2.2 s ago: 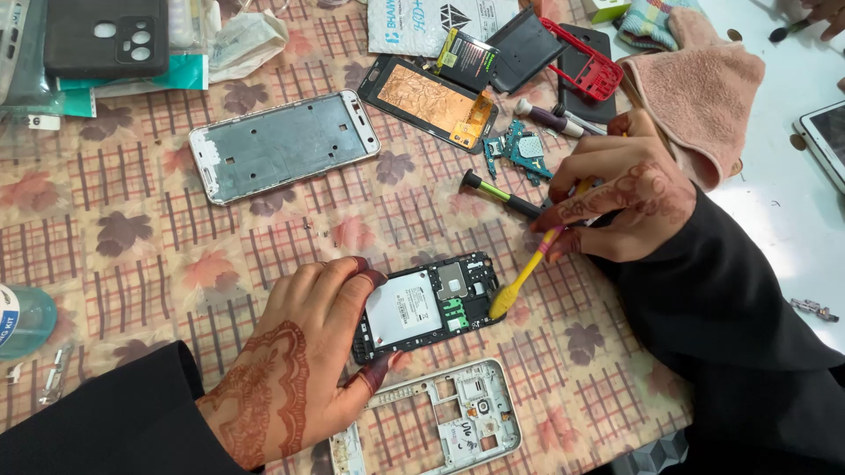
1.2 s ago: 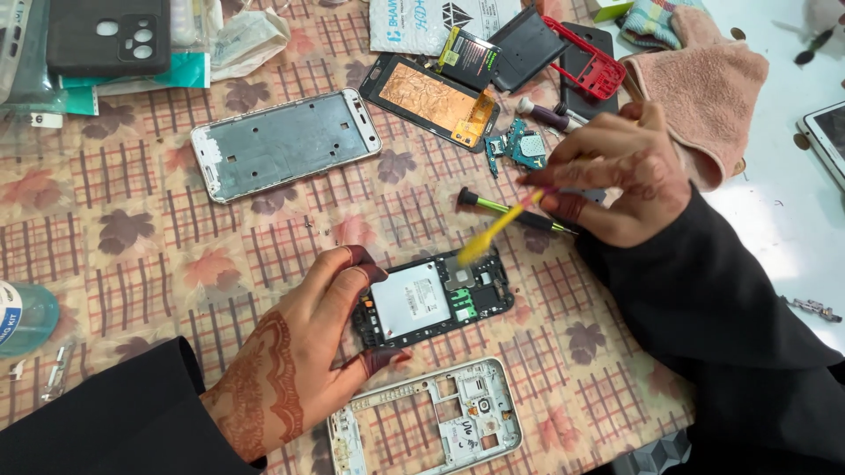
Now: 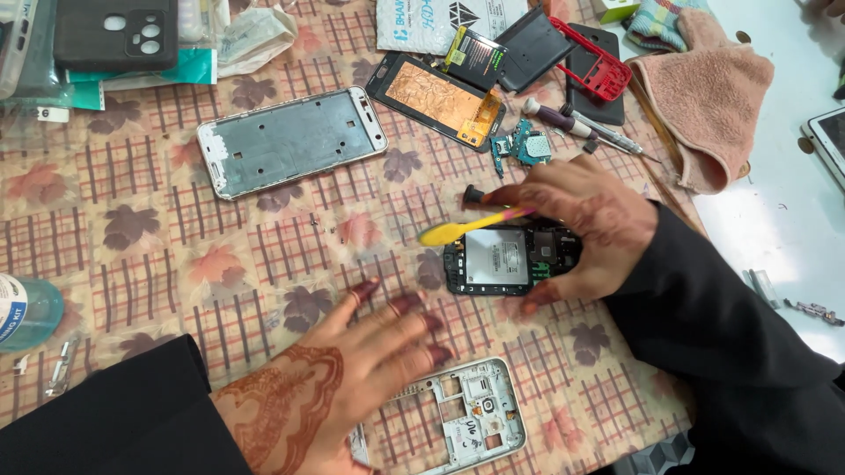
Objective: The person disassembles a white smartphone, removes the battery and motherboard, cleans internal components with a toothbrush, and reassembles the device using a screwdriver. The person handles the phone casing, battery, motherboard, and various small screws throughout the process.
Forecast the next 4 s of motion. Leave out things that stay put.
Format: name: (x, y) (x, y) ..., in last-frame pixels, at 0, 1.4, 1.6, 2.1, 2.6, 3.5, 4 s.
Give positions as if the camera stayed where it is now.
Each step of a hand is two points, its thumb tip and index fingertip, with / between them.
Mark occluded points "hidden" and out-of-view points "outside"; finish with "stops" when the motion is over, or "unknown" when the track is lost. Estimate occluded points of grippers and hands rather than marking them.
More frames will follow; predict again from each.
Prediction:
yellow and pink toothbrush: (518, 212) (543, 245) (544, 240) (477, 270) (466, 289) (469, 321) (481, 323)
black phone chassis with white label: (514, 260) (528, 192) stops
white phone midframe with cutouts: (433, 421) (438, 329) stops
left hand: outside/(426, 343) (407, 395)/(360, 297) (405, 390)/(360, 294) (405, 389)/(356, 296) (402, 390)/(359, 303) (367, 398)/(353, 304) (374, 399)/(361, 299)
right hand: (527, 318)/(494, 204) (562, 240)/(577, 219) (564, 234)/(578, 218) (511, 271)/(507, 266) (500, 300)/(494, 287) (491, 338)/(494, 317) (503, 341)/(505, 315)

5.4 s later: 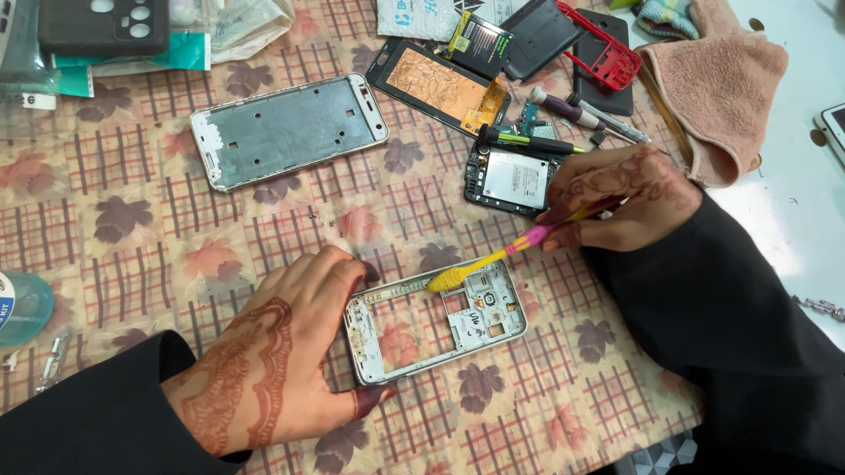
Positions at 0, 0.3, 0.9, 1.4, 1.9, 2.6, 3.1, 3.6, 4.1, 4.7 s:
yellow and pink toothbrush: (533, 236) (546, 243) (560, 249) (560, 242) (557, 258) (578, 269) (574, 237) (573, 260) (580, 225) (578, 220)
left hand: (376, 390)/(356, 272) (380, 387)/(352, 283) (375, 388)/(350, 282) (377, 388)/(352, 282) (380, 389)/(352, 282) (364, 397)/(343, 283) (356, 393)/(336, 278) (354, 394)/(339, 286) (358, 391)/(340, 286) (359, 387)/(339, 290)
right hand: (551, 247)/(558, 223) (566, 251)/(568, 232) (586, 253)/(580, 231) (580, 247)/(583, 226) (584, 265)/(567, 237) (601, 273)/(589, 250) (596, 243)/(600, 220) (599, 266)/(588, 242) (601, 226)/(604, 204) (595, 216)/(613, 200)

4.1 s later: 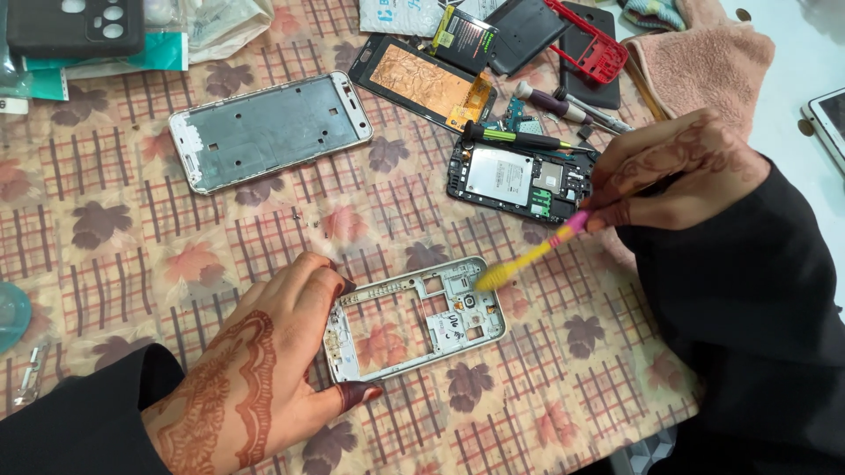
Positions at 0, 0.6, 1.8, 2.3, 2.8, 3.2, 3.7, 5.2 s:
yellow and pink toothbrush: (574, 224) (572, 220) (544, 245) (541, 261) (559, 114) (547, 125) stops
green and black screwdriver: (520, 139) (520, 139) (520, 139) (520, 139) (520, 139) (520, 139) (573, 108) (572, 167)
left hand: (352, 394)/(333, 287) (352, 389)/(331, 291) (359, 391)/(335, 279) (357, 389)/(333, 281) (362, 386)/(336, 297) (366, 386)/(337, 287) (364, 388)/(335, 290) (377, 397)/(344, 285)
right hand: (595, 224)/(598, 202) (589, 215)/(607, 198) (562, 252)/(566, 226) (565, 264)/(564, 250) (587, 124)/(586, 96) (554, 154)/(560, 133) (582, 142)/(589, 94) (514, 220)/(536, 156)

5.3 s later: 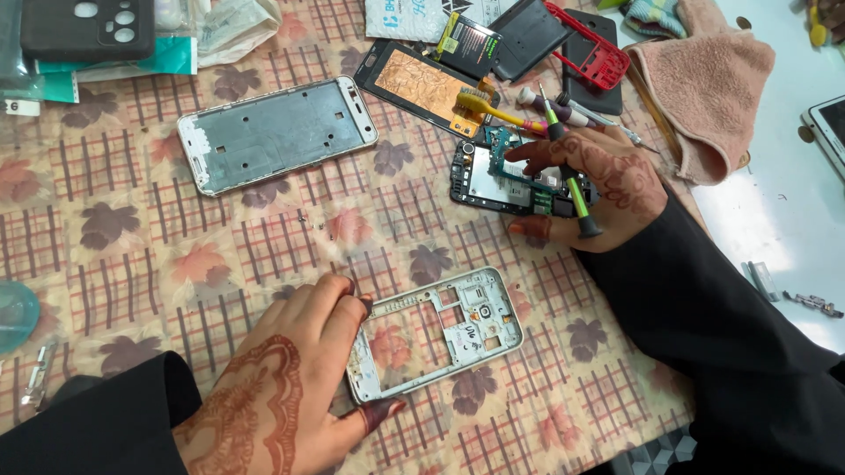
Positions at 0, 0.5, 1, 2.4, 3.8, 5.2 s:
black phone chassis with white label: (519, 182) (511, 193) (474, 259) (454, 305) (442, 304) (435, 306)
white phone midframe with cutouts: (432, 335) (461, 395) (462, 408) stops
green and black screwdriver: (568, 169) (551, 175) (526, 228) (506, 231) stops
thin L-shaped teal circuit board: (506, 173) (494, 179) (454, 236) (443, 297) (434, 330) (394, 331)
left hand: (374, 407)/(348, 303) (408, 473)/(393, 354) (411, 467)/(395, 353) (391, 381)/(389, 350) (393, 361)/(370, 322) (350, 307)/(337, 291)
right hand: (517, 238)/(524, 159) (510, 238)/(513, 169) (500, 289)/(481, 233) (460, 318)/(437, 263) (481, 342)/(460, 308) (429, 348)/(422, 328)

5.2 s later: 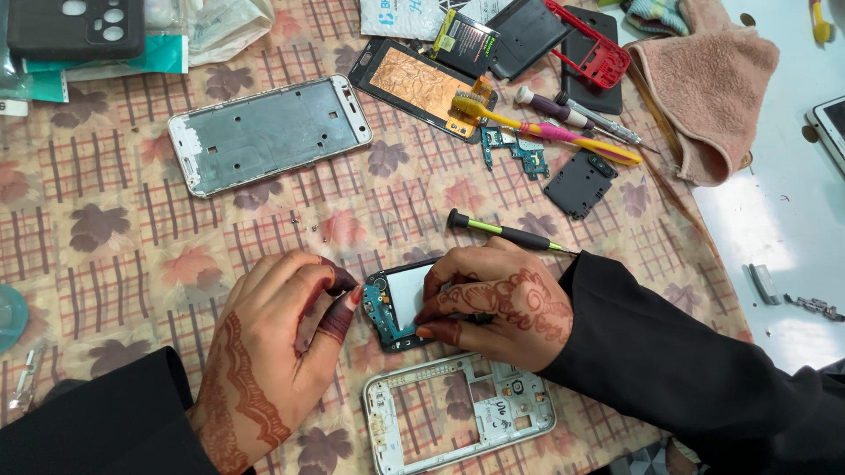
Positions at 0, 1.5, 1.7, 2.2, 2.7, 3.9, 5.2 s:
black phone chassis with white label: (436, 301) (444, 297) (444, 297) (445, 296) (445, 296) (455, 291) (456, 293)
teal motherboard with metal shields: (515, 150) (515, 150) (515, 150) (515, 150) (515, 150) (494, 167) (510, 264)
left hand: (349, 302)/(336, 286) (396, 365)/(370, 290) (398, 367)/(373, 296) (402, 366)/(375, 299) (405, 371)/(373, 304) (401, 365)/(385, 301) (388, 356)/(380, 284)
right hand: (429, 343)/(422, 323) (474, 312)/(455, 295) (475, 312)/(456, 295) (477, 316)/(457, 303) (475, 321)/(460, 311) (527, 186)/(532, 156) (558, 249)/(544, 223)

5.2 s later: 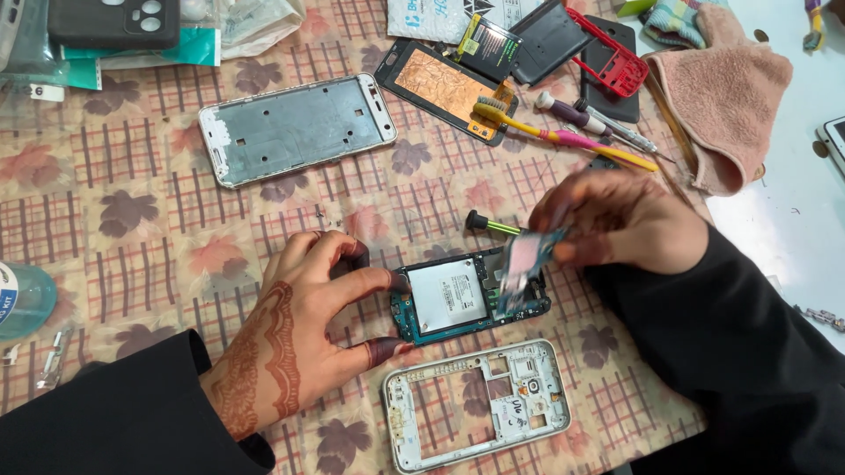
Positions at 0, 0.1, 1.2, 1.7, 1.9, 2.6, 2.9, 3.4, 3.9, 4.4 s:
thin L-shaped teal circuit board: (419, 332) (419, 332) (419, 332) (419, 332) (419, 332) (419, 332) (419, 332) (419, 332) (419, 332) (401, 316)
teal motherboard with metal shields: (524, 265) (508, 285) (505, 280) (505, 284) (505, 286) (505, 285) (505, 286) (504, 284) (507, 287) (498, 294)
left hand: (400, 353)/(394, 282) (402, 352)/(397, 283) (407, 358)/(387, 268) (412, 365)/(380, 268) (410, 366)/(391, 267) (424, 397)/(436, 340) (412, 416)/(438, 345) (386, 427)/(426, 357) (430, 365)/(450, 298) (416, 353)/(447, 303)
right hand: (570, 252)/(558, 226) (549, 277)/(535, 265) (533, 304)/(506, 251) (535, 330)/(495, 269) (537, 328)/(498, 269) (538, 328)/(499, 267) (537, 330)/(498, 268) (523, 333)/(486, 247) (516, 336)/(482, 259) (502, 338)/(466, 268)

